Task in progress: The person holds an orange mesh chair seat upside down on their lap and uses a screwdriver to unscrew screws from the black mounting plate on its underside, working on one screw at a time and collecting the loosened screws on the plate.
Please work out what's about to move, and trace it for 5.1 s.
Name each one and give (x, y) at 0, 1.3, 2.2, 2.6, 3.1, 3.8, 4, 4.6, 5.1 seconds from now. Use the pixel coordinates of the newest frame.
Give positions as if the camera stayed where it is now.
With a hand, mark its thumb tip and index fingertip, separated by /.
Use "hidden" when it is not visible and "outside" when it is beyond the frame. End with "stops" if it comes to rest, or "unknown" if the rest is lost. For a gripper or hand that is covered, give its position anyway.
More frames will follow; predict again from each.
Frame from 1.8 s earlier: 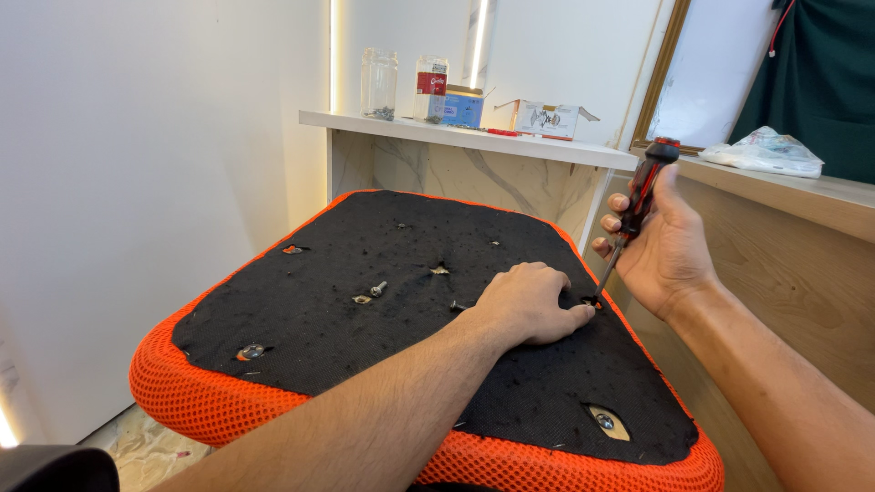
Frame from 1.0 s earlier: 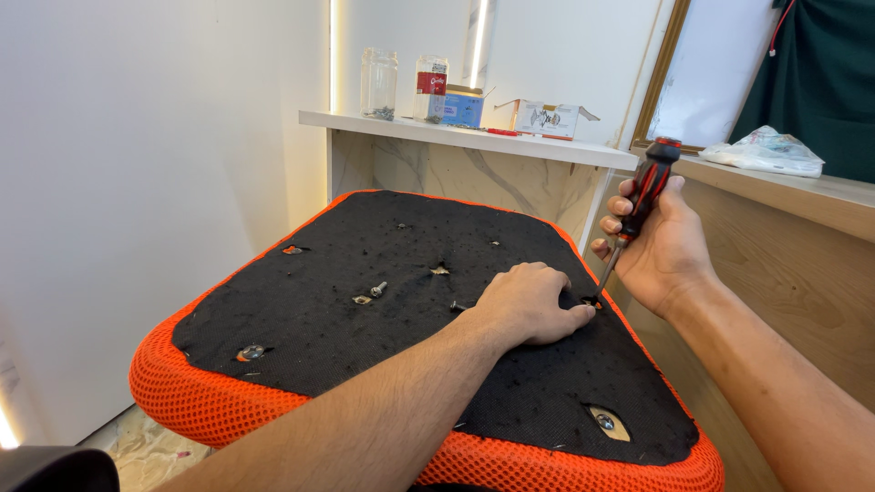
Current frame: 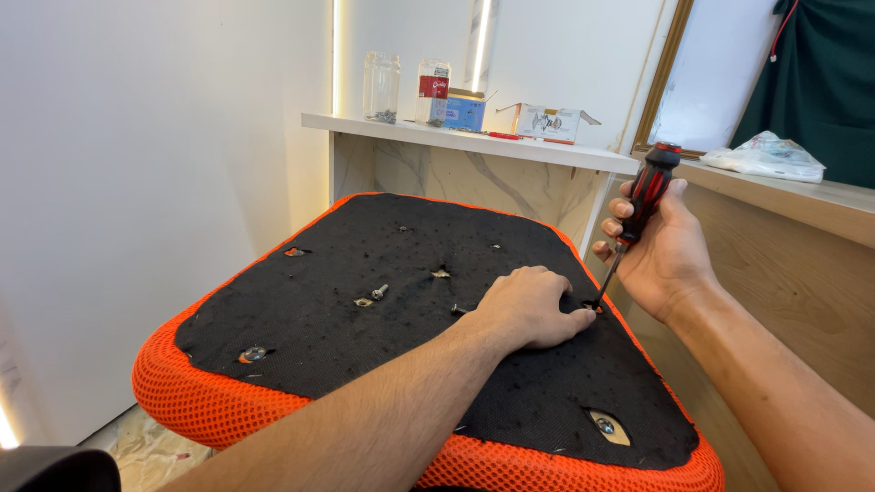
right hand: (683, 166)/(626, 189) (682, 169)/(627, 191) (696, 175)/(634, 200) (675, 174)/(627, 201) (675, 175)/(615, 201) (680, 179)/(618, 204) (669, 178)/(616, 204) (670, 180)/(625, 206) (677, 177)/(617, 201)

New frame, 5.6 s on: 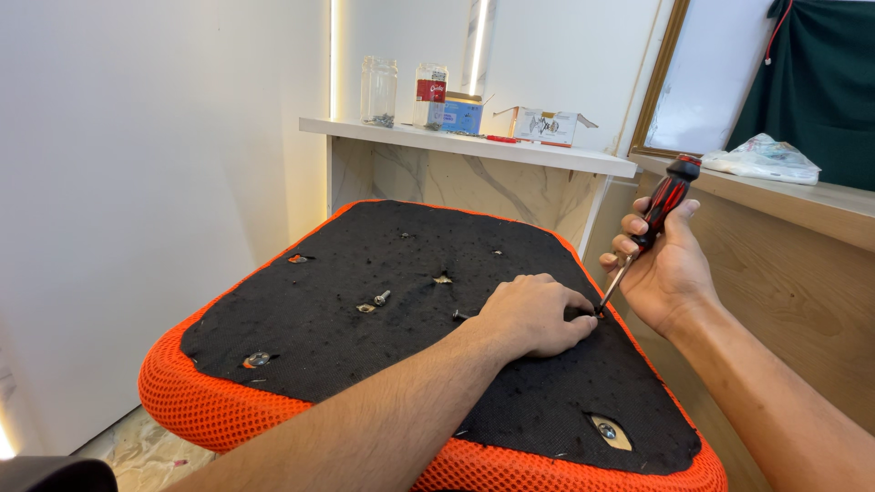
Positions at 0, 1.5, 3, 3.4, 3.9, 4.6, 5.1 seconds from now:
red and black screwdriver: (648, 228) (684, 261) (734, 282) (726, 292) (724, 291) (733, 291) (717, 290)
small metal screw: (596, 313) hidden (495, 303) stops
left hand: (593, 326)/(587, 313) (609, 318)/(575, 306) (637, 439)/(611, 402) (640, 448)/(631, 426) outside/(639, 411) outside/(648, 415) (586, 381)/(612, 348)
right hand: (697, 197)/(643, 208) (767, 243)/(701, 240) (829, 215)/(725, 235) (829, 232)/(711, 248) (822, 231)/(710, 247) (848, 251)/(726, 250) (802, 251)/(702, 246)

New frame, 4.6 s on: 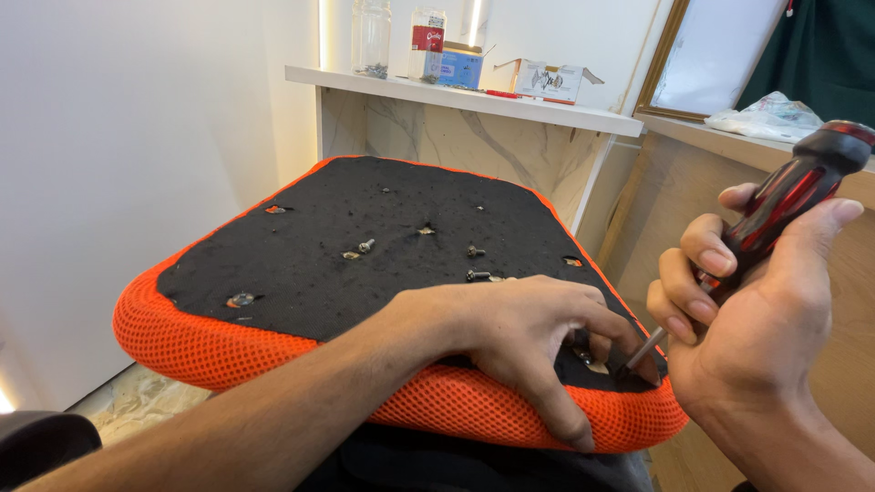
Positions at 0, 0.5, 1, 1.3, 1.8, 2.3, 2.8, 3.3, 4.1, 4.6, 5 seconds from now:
red and black screwdriver: (740, 246) (722, 245) (691, 233) (700, 229) (666, 230) (636, 232) (670, 225) (660, 229) (665, 230) (657, 228) (651, 225)
left hand: (576, 449)/(644, 373) (582, 340)/(609, 307) (584, 353)/(606, 341) (588, 361)/(603, 350) (590, 364)/(608, 361) (577, 343)/(586, 327) (573, 337)/(562, 294) (577, 334)/(554, 292) (528, 307)/(554, 308) (533, 312)/(520, 335) (519, 323)/(540, 341)
right hand: (868, 198)/(734, 203) (818, 198)/(709, 200) (756, 188)/(682, 186) (759, 186)/(694, 183) (712, 192)/(644, 186) (681, 195)/(600, 211) (732, 185)/(645, 202) (725, 194)/(637, 215) (723, 184)/(639, 212) (721, 191)/(639, 220) (676, 224)/(630, 222)

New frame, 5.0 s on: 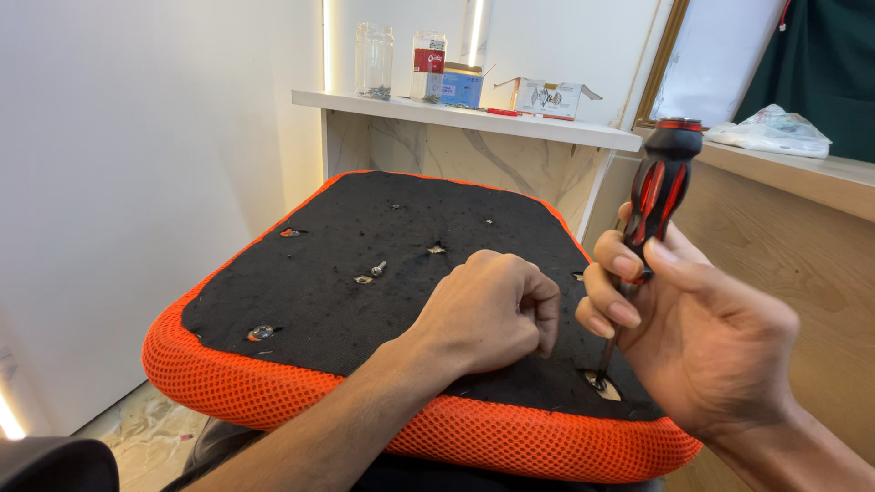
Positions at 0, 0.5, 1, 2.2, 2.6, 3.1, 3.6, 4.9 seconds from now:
red and black screwdriver: (643, 235) (654, 237) (659, 237) (665, 235) (658, 234) (673, 237) (649, 230) (625, 233)
left hand: (518, 331)/(538, 349) (540, 232)/(555, 325) (564, 335)/(556, 329) (555, 328)/(512, 335) (552, 328)/(512, 335) (552, 329)/(512, 334) (553, 329)/(512, 336) (542, 328)/(502, 330)
right hand: (666, 235)/(623, 233) (709, 198)/(639, 227) (709, 195)/(637, 223) (733, 192)/(649, 232) (708, 201)/(640, 227) (727, 192)/(649, 233) (700, 204)/(625, 229) (694, 170)/(604, 211)

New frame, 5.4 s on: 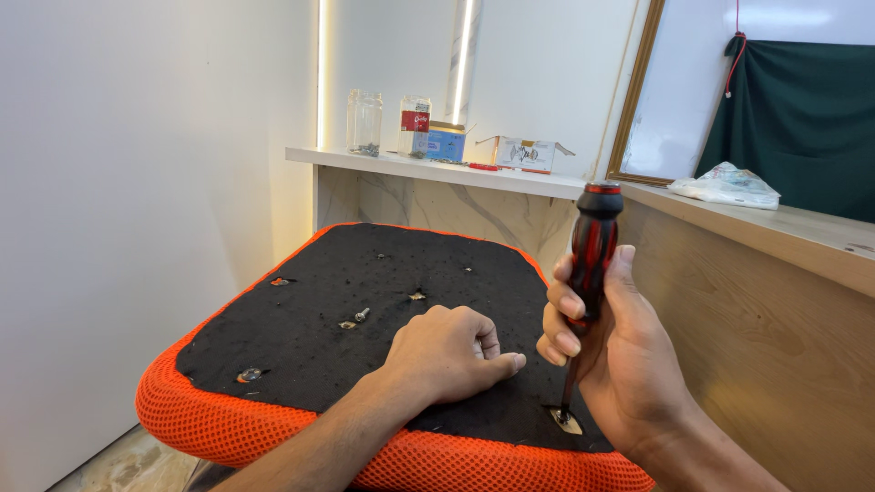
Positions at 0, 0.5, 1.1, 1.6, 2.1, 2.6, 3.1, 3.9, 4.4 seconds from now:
red and black screwdriver: (587, 284) (602, 286) (599, 285) (602, 284) (598, 283) (602, 284) (608, 283) (604, 283) (613, 286)
right hand: (629, 242)/(560, 272) (657, 250)/(581, 270) (637, 247)/(573, 269) (647, 258)/(585, 277) (634, 238)/(567, 261) (643, 251)/(584, 272) (660, 240)/(585, 263) (652, 252)/(589, 274) (673, 238)/(589, 268)

